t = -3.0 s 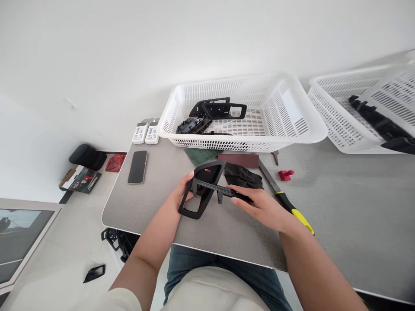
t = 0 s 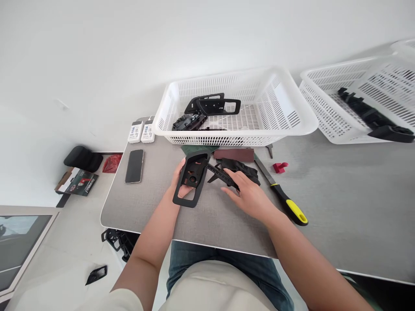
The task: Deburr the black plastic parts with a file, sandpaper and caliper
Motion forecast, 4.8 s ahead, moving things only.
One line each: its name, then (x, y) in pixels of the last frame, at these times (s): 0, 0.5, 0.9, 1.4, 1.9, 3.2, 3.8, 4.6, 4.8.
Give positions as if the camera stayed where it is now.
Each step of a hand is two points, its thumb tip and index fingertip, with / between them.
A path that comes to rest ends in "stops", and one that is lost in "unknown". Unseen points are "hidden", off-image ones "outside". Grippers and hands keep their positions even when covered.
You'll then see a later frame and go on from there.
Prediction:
black plastic door handle bezel: (192, 177) (191, 179) (192, 179) (193, 179) (193, 179) (183, 161) (199, 178) (195, 168) (196, 168)
left hand: (185, 159)/(198, 162) (187, 159)/(198, 161) (188, 159)/(200, 163) (188, 159)/(201, 163) (187, 158)/(199, 162) (171, 158)/(174, 152) (188, 163)/(209, 168) (185, 161)/(198, 165) (186, 162)/(198, 165)

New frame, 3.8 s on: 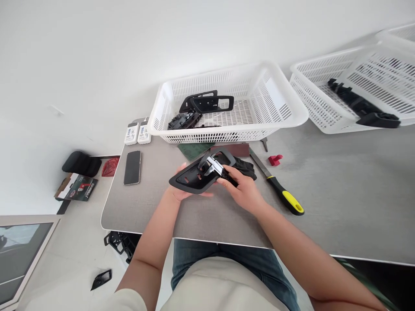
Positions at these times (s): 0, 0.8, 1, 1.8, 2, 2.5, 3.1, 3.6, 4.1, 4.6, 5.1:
black plastic door handle bezel: (196, 175) (192, 166) (193, 166) (195, 166) (195, 166) (195, 165) (183, 161) stops
left hand: (184, 161)/(205, 165) (181, 160)/(194, 163) (182, 161)/(195, 164) (185, 162)/(199, 164) (185, 163)/(198, 164) (184, 166)/(196, 162) (185, 169)/(184, 161) stops
right hand: (219, 177)/(217, 167) (223, 174)/(223, 163) (224, 173)/(223, 163) (226, 174)/(225, 161) (227, 175)/(226, 160) (226, 175)/(224, 162) (222, 178)/(220, 165) (223, 178)/(223, 162) (221, 179)/(222, 165) (221, 178)/(220, 168) (219, 178)/(217, 169)

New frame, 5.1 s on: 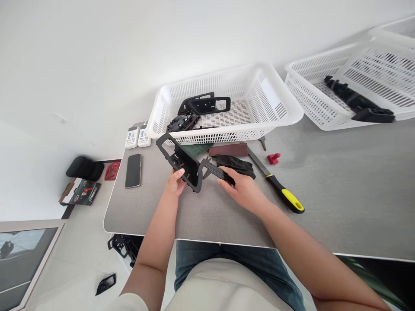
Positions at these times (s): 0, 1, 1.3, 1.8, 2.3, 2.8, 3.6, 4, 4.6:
black plastic door handle bezel: (182, 162) (219, 184) (205, 189) (200, 193) (200, 198) stops
black caliper: (224, 176) hidden hidden (227, 188) stops
file with black and yellow handle: (272, 178) (272, 178) (272, 178) (273, 177) (269, 178) (271, 175) (307, 186) (237, 184) (249, 184)
left hand: (184, 169)/(184, 161) (204, 181)/(201, 157) (191, 163)/(195, 167) (194, 167)/(194, 171) (195, 170)/(194, 174) (196, 171)/(195, 169) (196, 169)/(195, 170) (186, 160)/(193, 169) (186, 160)/(193, 171)
right hand: (218, 179)/(216, 169) (223, 175)/(220, 163) (213, 189)/(203, 174) (252, 159)/(249, 153) (254, 166)/(253, 161) (250, 166)/(248, 158) (258, 177)/(248, 173) (216, 178)/(204, 172) (219, 179)/(209, 175)

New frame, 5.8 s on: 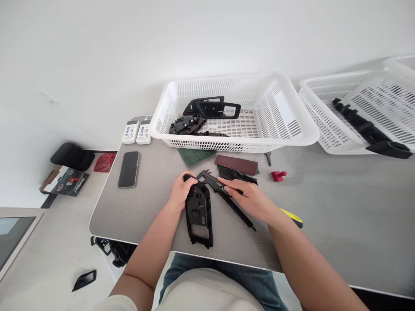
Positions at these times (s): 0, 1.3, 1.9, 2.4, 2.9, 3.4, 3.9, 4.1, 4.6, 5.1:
black plastic door handle bezel: (198, 212) (200, 218) (200, 215) (200, 215) (200, 217) (208, 218) (215, 217) (215, 219) (214, 219) (214, 212)
file with black and yellow handle: (253, 200) (245, 193) (248, 196) (244, 196) (245, 195) (250, 191) (256, 194) stops
left hand: (197, 180)/(194, 178) (199, 173)/(201, 183) (184, 166)/(202, 180) (185, 166)/(203, 180) (200, 175)/(202, 181) (207, 180)/(207, 178) (212, 188)/(207, 176) (212, 189)/(207, 177) (212, 188)/(207, 178) (202, 176)/(199, 174)
right hand: (225, 186)/(215, 178) (226, 185)/(215, 175) (222, 188)/(212, 179) (221, 189)/(210, 180) (225, 184)/(215, 174) (231, 180)/(222, 171) (231, 188)/(220, 181) (232, 188)/(221, 182) (232, 189)/(220, 182) (236, 181)/(227, 172)

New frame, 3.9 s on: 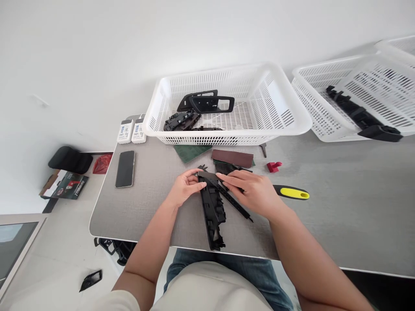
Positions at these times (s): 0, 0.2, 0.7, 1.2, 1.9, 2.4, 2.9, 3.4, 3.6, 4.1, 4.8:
black plastic door handle bezel: (212, 212) (212, 213) (211, 213) (211, 206) (201, 161) (202, 161) (202, 161) (200, 160) (198, 160) (205, 161) (191, 168)
file with black and yellow handle: (252, 186) (254, 185) (254, 186) (251, 185) (243, 188) (236, 190) (234, 190) (240, 188) (242, 183) (241, 181) (232, 188)
left hand: (207, 183)/(203, 171) (208, 184)/(204, 173) (207, 183)/(203, 174) (197, 172)/(195, 170) (185, 167)/(177, 169) (185, 166)/(179, 171) (184, 166)/(179, 170) (187, 167)/(176, 169) (188, 168)/(174, 168) (187, 169)/(179, 164) (189, 167)/(191, 167)
right hand: (226, 182)/(216, 175) (228, 182)/(217, 177) (227, 183)/(216, 177) (231, 175)/(222, 166) (224, 182)/(213, 170) (217, 183)/(207, 174) (214, 184)/(205, 174) (219, 180)/(210, 171) (225, 174)/(217, 164) (227, 175)/(222, 161) (217, 181)/(209, 169)

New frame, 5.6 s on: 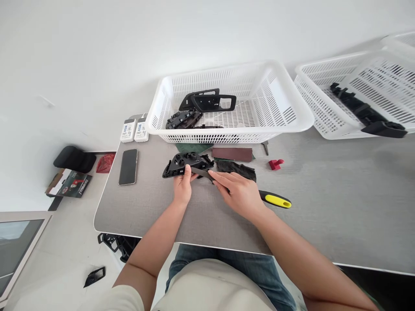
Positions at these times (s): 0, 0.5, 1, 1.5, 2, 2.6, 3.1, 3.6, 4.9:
black plastic door handle bezel: (187, 164) (191, 163) (185, 163) (186, 163) (189, 162) (184, 165) (173, 167) (172, 167) (193, 163)
file with black and yellow handle: (240, 187) (230, 198) (225, 208) (230, 211) (233, 200) (228, 201) (228, 194) (231, 193) (234, 197)
left hand: (188, 164)/(193, 164) (190, 163)/(191, 166) (190, 165)/(192, 160) (189, 164)/(192, 162) (185, 162)/(187, 164) (195, 167)/(196, 164) (191, 167)/(189, 162) (189, 165)/(187, 162) (203, 173)/(199, 164)
right hand: (217, 180)/(208, 171) (215, 182)/(204, 174) (209, 187)/(198, 179) (209, 188)/(198, 179) (221, 176)/(212, 167) (213, 181)/(206, 170) (214, 184)/(205, 171) (215, 183)/(207, 171) (220, 174)/(214, 164)

